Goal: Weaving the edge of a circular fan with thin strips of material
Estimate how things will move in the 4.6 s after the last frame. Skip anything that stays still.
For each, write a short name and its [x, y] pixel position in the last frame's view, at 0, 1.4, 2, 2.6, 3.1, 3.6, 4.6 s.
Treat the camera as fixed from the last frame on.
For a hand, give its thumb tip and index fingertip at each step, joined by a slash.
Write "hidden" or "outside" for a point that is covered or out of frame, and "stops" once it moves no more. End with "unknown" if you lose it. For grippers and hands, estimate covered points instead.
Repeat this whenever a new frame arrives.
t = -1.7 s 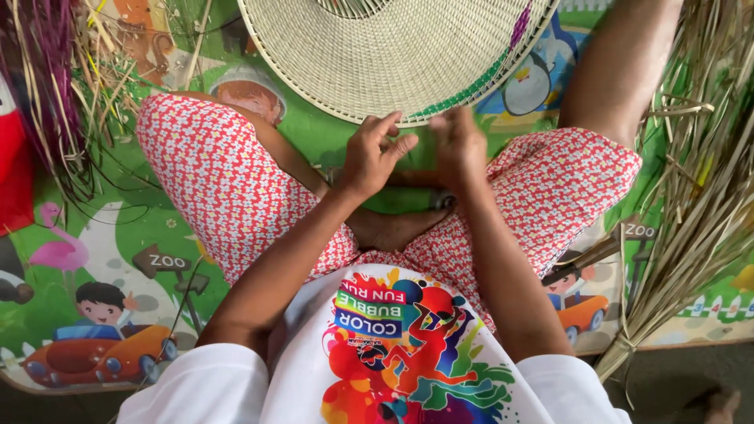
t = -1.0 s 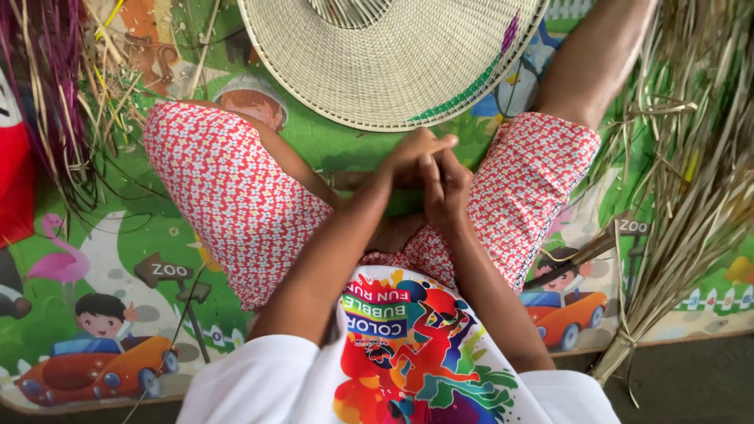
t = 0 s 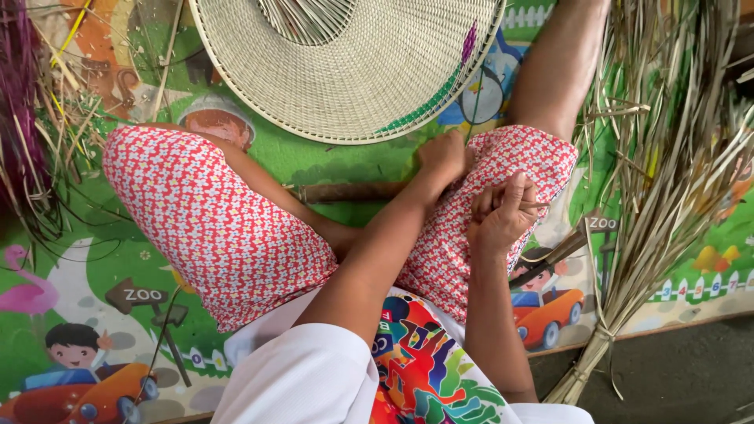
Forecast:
thin green weaving strip: [477, 104] hidden [251, 104] [256, 99] [274, 100] [271, 98] [201, 124]
small pointed wooden stick: [530, 205] [376, 152] [349, 161] [437, 141] [425, 132] [414, 123] [405, 127]
left hand: [476, 152]/[457, 151] [235, 113]/[246, 124] [318, 167]/[316, 165] [330, 161]/[332, 157] [344, 172]/[349, 167] [342, 174]/[348, 170] [329, 137]/[326, 143]
right hand: [523, 177]/[507, 191] [342, 141]/[358, 158] [324, 160]/[334, 160] [452, 135]/[435, 138] [418, 121]/[433, 121] [408, 113]/[417, 115] [401, 117]/[417, 118]

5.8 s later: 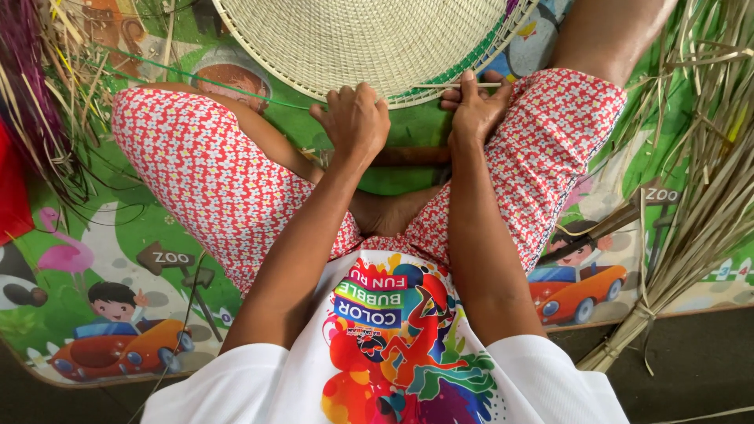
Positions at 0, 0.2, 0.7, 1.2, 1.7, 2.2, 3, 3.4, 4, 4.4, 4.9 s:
thin green weaving strip: [236, 90] [236, 97] [254, 86] [396, 96] [393, 99] [393, 102] [392, 102] [395, 100] [400, 98] [396, 101] [392, 102]
small pointed wooden stick: [457, 85] [460, 80] [462, 79] [447, 78] [454, 73] [446, 76] [446, 73] [449, 73] [450, 74] [458, 73] [461, 72]
left hand: [380, 102]/[371, 103] [358, 106]/[358, 107] [400, 92]/[403, 94] [386, 98]/[387, 94] [384, 101]/[382, 95] [385, 104]/[374, 92] [379, 104]/[372, 92] [377, 101]/[373, 87] [381, 97]/[380, 83] [386, 103]/[375, 111] [375, 99]/[367, 103]
right hand: [470, 72]/[488, 76] [475, 67]/[498, 69] [477, 65]/[481, 72] [460, 60]/[465, 68] [452, 60]/[458, 69] [445, 60]/[452, 66] [446, 60]/[450, 66] [446, 61]/[452, 68] [460, 58]/[465, 65] [473, 56]/[475, 63] [474, 56]/[477, 63]

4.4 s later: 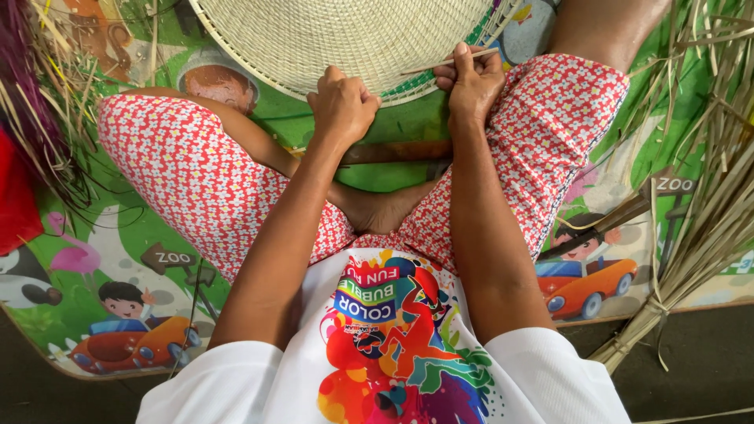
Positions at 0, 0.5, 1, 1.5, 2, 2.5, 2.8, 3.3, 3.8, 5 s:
thin green weaving strip: [385, 94] [382, 96] [394, 91] [402, 88] [432, 69] [386, 93] [382, 94] [385, 93] [389, 93] [400, 89]
small pointed wooden stick: [449, 62] [451, 62] [451, 61] [471, 57] [476, 53] [442, 60] [434, 61] [420, 64] [440, 54] [451, 51]
left hand: [376, 97]/[364, 106] [365, 93]/[357, 98] [384, 94]/[368, 93] [389, 91]/[392, 77] [437, 54]/[434, 54] [373, 96]/[371, 97] [368, 96]/[369, 98] [373, 97]/[370, 100] [379, 96]/[377, 98] [381, 88]/[382, 66]
right hand: [463, 44]/[467, 51] [464, 44]/[468, 51] [465, 45]/[468, 50] [493, 42]/[489, 53] [497, 41]/[482, 49] [453, 39]/[453, 49] [450, 38]/[450, 48] [435, 39]/[439, 53] [445, 33]/[467, 26] [471, 37]/[489, 30]

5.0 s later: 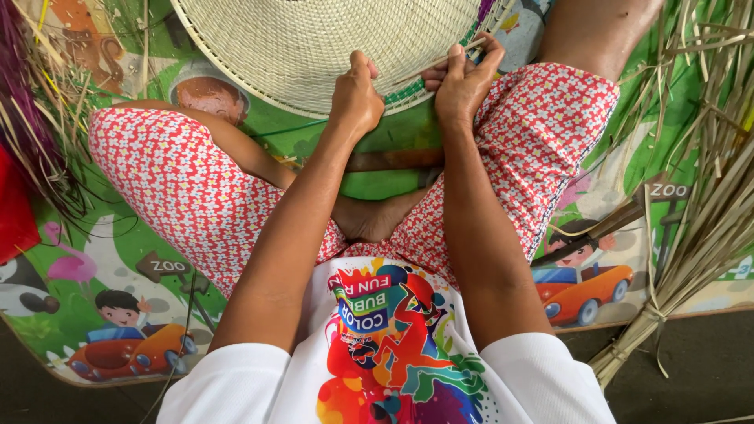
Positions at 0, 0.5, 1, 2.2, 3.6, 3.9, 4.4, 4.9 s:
thin green weaving strip: [390, 98] [385, 99] [394, 95] [359, 109] [416, 87] [470, 54] [490, 45] [499, 45]
small pointed wooden stick: [439, 60] [446, 58] [447, 66] [476, 66] [457, 74] [452, 74] [447, 71] [444, 72]
left hand: [372, 96]/[371, 75] [375, 97]/[359, 105] [379, 95]/[367, 97] [395, 166]/[377, 119] [372, 161]/[376, 128] [378, 163]/[378, 130] stops
right hand: [459, 45]/[476, 38] [469, 43]/[484, 40] [427, 68]/[429, 66] [460, 54]/[463, 59] [431, 66]/[443, 74] [427, 68]/[438, 70] [423, 71]/[433, 77] [427, 75]/[434, 80]

